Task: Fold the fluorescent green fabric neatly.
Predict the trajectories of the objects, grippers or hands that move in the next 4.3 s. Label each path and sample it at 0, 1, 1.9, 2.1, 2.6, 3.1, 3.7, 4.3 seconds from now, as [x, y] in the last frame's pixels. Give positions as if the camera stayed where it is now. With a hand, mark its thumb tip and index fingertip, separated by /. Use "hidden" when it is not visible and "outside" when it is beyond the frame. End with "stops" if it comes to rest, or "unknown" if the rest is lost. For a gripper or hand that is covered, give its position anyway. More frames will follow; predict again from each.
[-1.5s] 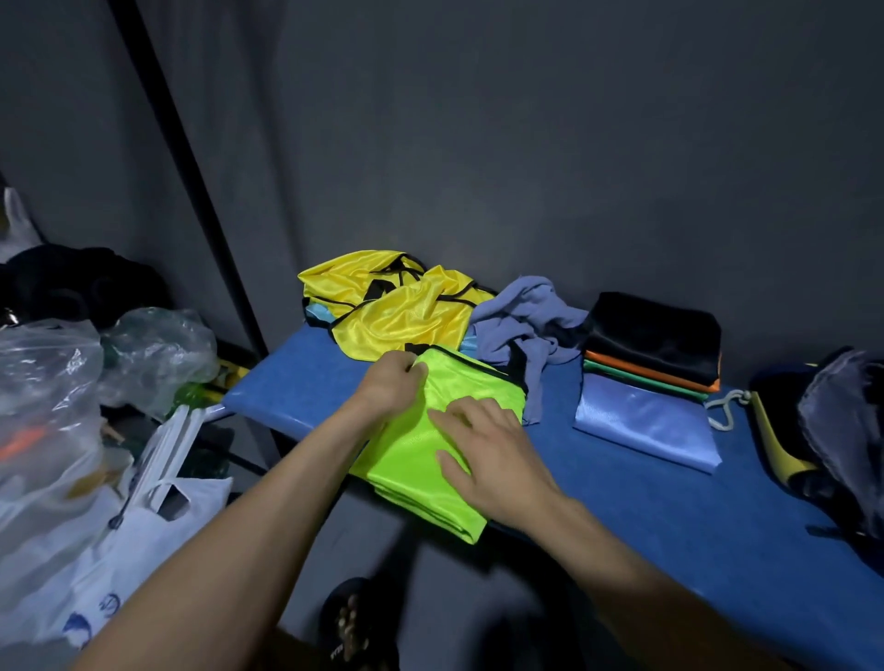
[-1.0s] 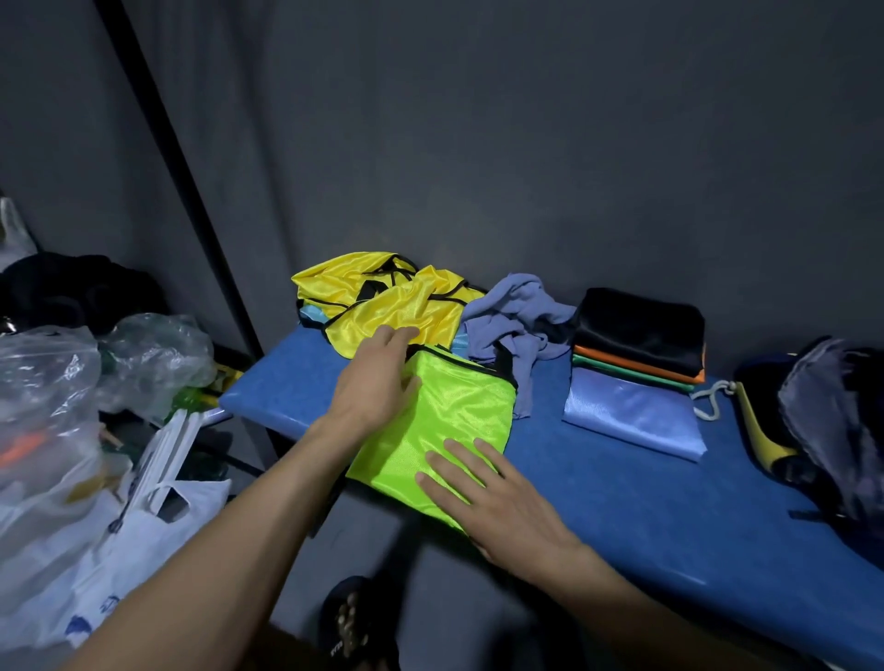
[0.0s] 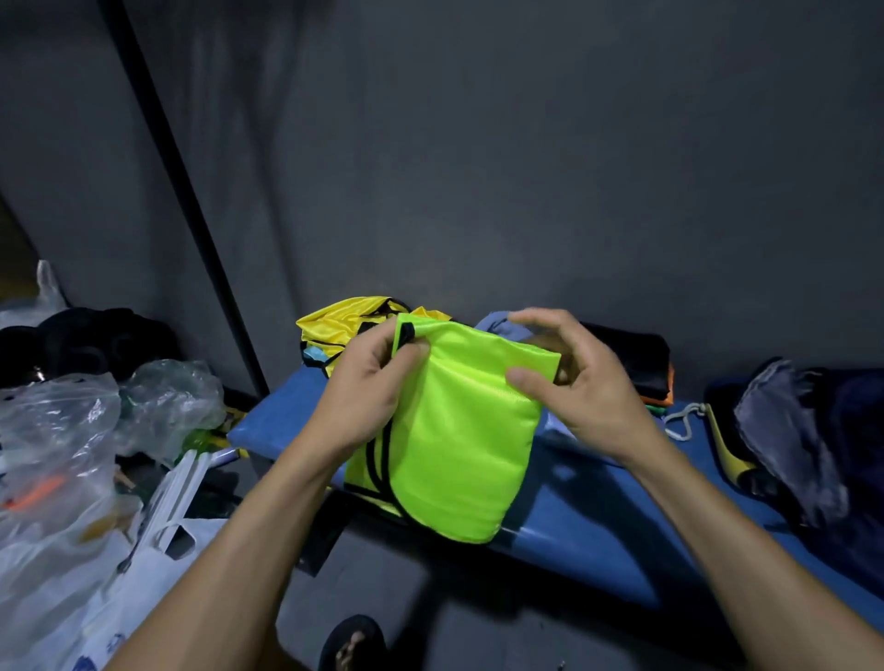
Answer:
fluorescent green fabric with black trim: [456, 426] [454, 438] [455, 426] [451, 427] [455, 417] [452, 419] [451, 425] [438, 431]
left hand: [425, 345]/[443, 345] [433, 333]/[406, 370] [422, 359]/[431, 377] [416, 364]/[421, 384] [427, 417]/[400, 436] [438, 424]/[409, 445] [435, 439]/[411, 452] [399, 445]/[388, 438]
right hand: [506, 373]/[508, 327] [518, 405]/[540, 415] [491, 399]/[517, 371] [484, 426]/[514, 381] [478, 433]/[489, 409] [469, 450]/[479, 456] [459, 460]/[471, 458] [471, 538]/[457, 457]

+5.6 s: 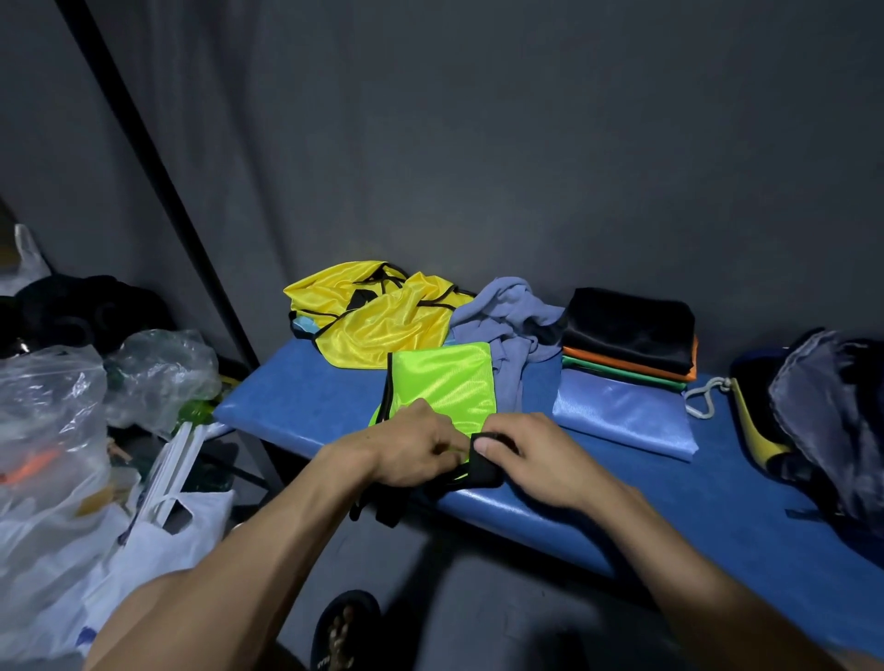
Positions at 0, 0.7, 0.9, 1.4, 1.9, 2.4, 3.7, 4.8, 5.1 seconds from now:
fluorescent green fabric with black trim: [442, 404] [440, 405] [437, 416] [434, 418] [433, 420] [435, 420] [438, 418] [436, 411] [464, 427]
left hand: [461, 452]/[446, 466] [451, 447]/[460, 456] [369, 413]/[383, 413] [365, 490]/[371, 495] [396, 496]/[381, 513] [384, 504]/[374, 510] [394, 443]/[382, 452] [409, 466]/[406, 439] [438, 430]/[414, 453]
right hand: [477, 440]/[492, 456] [459, 473]/[478, 469] [464, 493]/[479, 471] [466, 490]/[479, 467] [463, 487]/[478, 463] [462, 487]/[474, 461] [461, 484]/[475, 464] [490, 479]/[481, 467] [511, 424]/[496, 427]

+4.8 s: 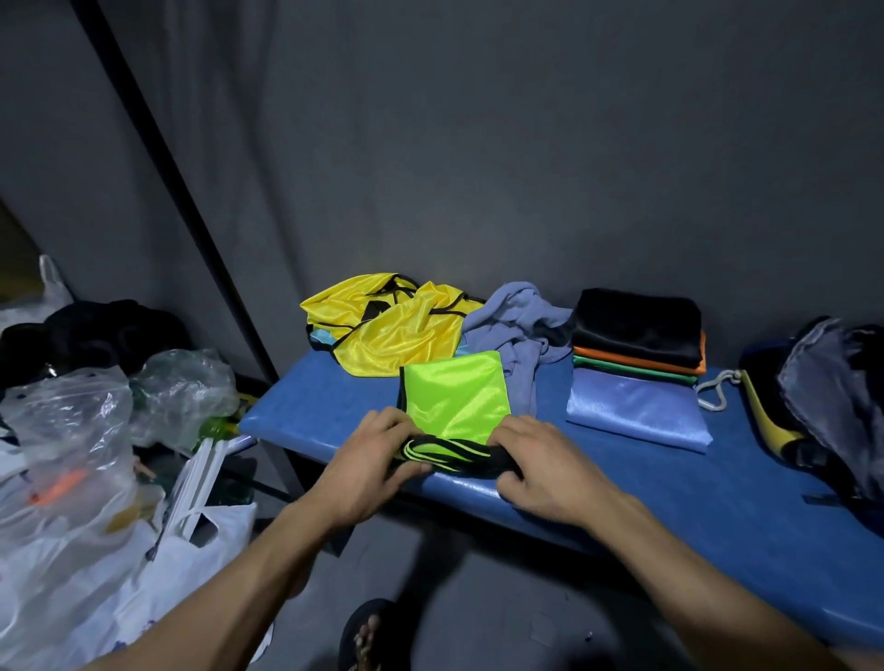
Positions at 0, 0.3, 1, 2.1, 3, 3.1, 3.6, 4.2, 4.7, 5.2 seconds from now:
fluorescent green fabric with black trim: [454, 412] [482, 426] [484, 410] [464, 413] [468, 414] [466, 414] [472, 411] [467, 415] [467, 424] [466, 413]
left hand: [431, 466]/[426, 441] [457, 429]/[435, 454] [467, 368]/[433, 401] [439, 368]/[437, 378] [430, 387]/[429, 402] [430, 387]/[432, 402] [431, 400]/[434, 396] [418, 402]/[425, 406] [445, 401]/[433, 422] [427, 407]/[415, 424]
right hand: [510, 476]/[501, 465] [527, 421]/[513, 425] [521, 369]/[522, 381] [471, 367]/[478, 379] [437, 376]/[430, 369] [440, 374]/[438, 376] [441, 374]/[442, 374] [436, 369]/[439, 375] [440, 363]/[443, 369] [441, 367]/[441, 366]

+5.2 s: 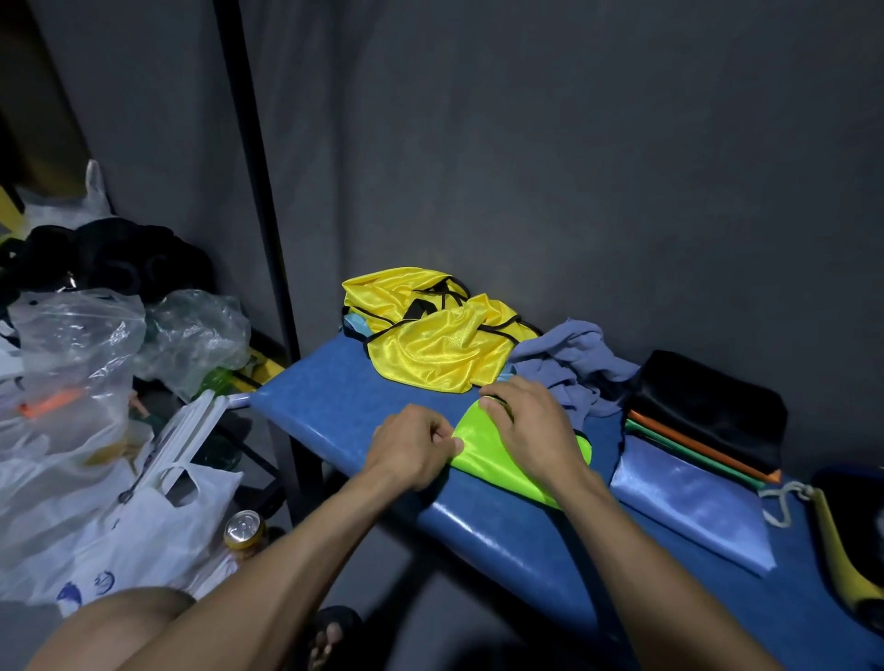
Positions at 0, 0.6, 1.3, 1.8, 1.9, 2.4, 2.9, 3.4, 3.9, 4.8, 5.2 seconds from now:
fluorescent green fabric with black trim: [500, 457] [532, 451] [566, 449] [571, 453] [574, 453] [592, 473] [667, 509] [779, 516] [800, 481] [811, 493] [811, 490]
left hand: [458, 437]/[442, 455] [466, 417]/[481, 378] [479, 380]/[472, 410] [470, 384]/[460, 404] [473, 384]/[469, 405] [479, 395]/[468, 423] [522, 433]/[487, 449] [578, 433]/[548, 447] [680, 427]/[653, 439] [697, 469]/[694, 464] [697, 472]/[699, 454]
right hand: [483, 397]/[482, 394] [556, 415]/[569, 423] [575, 416]/[573, 434] [572, 416]/[589, 439] [570, 415]/[585, 443] [568, 424]/[573, 449] [591, 422]/[598, 452] [656, 433]/[664, 443] [767, 449]/[769, 468] [711, 472]/[701, 469] [701, 496]/[708, 470]

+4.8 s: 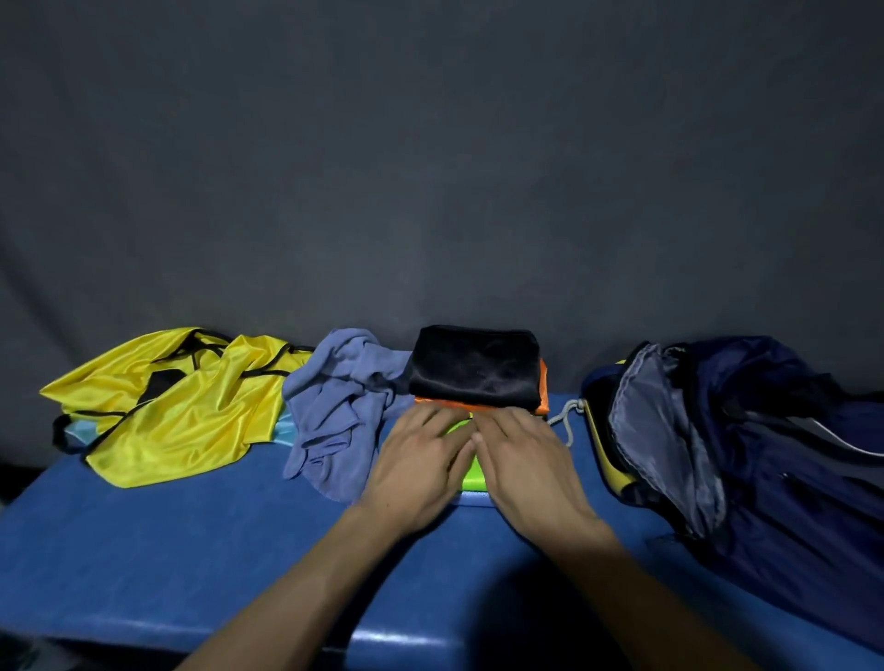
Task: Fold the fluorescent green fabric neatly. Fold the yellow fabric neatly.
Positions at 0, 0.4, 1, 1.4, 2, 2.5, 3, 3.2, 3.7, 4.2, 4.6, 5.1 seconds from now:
fluorescent green fabric with black trim: [474, 463] [478, 458] [431, 478] [417, 477] outside stops
yellow fabric with black trim: [177, 403] [177, 403] [177, 403] [183, 392] [74, 520] [358, 536] [294, 520] [275, 559] [270, 561] [241, 541] [208, 533] [188, 521]
left hand: [472, 437]/[476, 430] [472, 441]/[478, 418] [444, 439]/[463, 418] [215, 470]/[194, 458] [245, 444]/[239, 452] [251, 428]/[238, 378] [197, 419]/[165, 348] [183, 443]/[188, 402] [190, 441]/[208, 426] [161, 413]/[179, 401] [20, 364]/[70, 326] outside/[52, 274]
right hand: [481, 435]/[482, 432] [480, 462]/[491, 428] [462, 450]/[469, 437] [405, 460]/[400, 445] [287, 557]/[331, 422] [408, 415]/[387, 409] [355, 459]/[385, 382] [332, 572]/[355, 467] [386, 483]/[367, 459] [352, 450]/[345, 465] [332, 473]/[327, 426] [333, 499]/[361, 459]

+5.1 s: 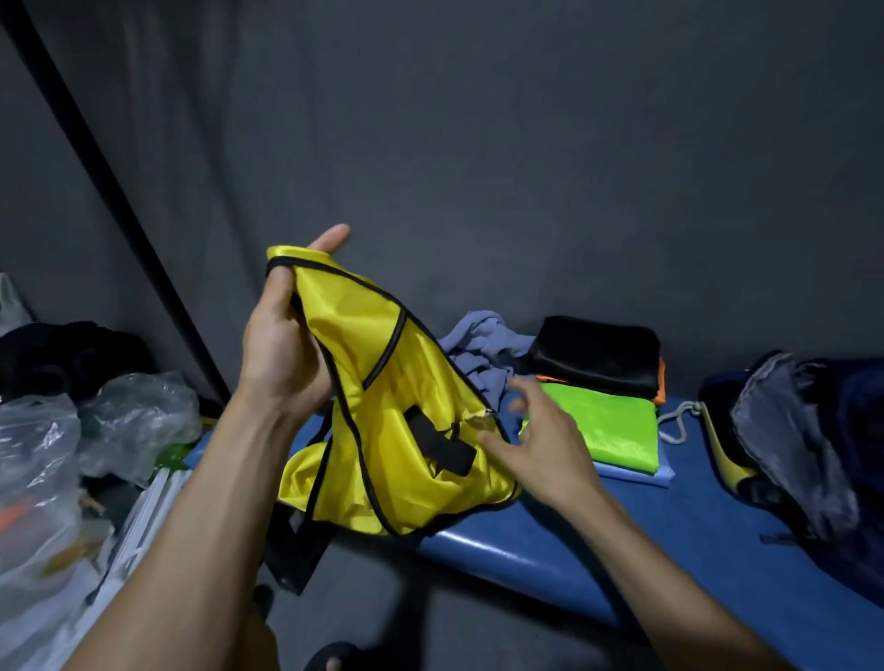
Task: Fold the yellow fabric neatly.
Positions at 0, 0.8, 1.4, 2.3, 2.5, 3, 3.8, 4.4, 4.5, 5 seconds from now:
yellow fabric with black trim: [391, 415] [418, 397] [398, 331] [439, 392] [408, 428] [404, 427] [355, 448] [371, 458] [368, 453] [411, 412]
left hand: [299, 252]/[355, 233] [480, 298]/[468, 329] outside [365, 157]/[367, 208] [376, 310]/[347, 321] [435, 495]/[413, 491] [412, 239]/[409, 256] [434, 173]/[456, 193] [436, 149]/[460, 170] [363, 44]/[391, 104]
right hand: [478, 431]/[499, 407] [458, 135]/[459, 124] [592, 352]/[483, 330] [516, 306]/[497, 302] [471, 338]/[476, 328] [455, 520]/[476, 486] [507, 342]/[462, 339] [448, 211]/[459, 186] [445, 192]/[458, 173] outside

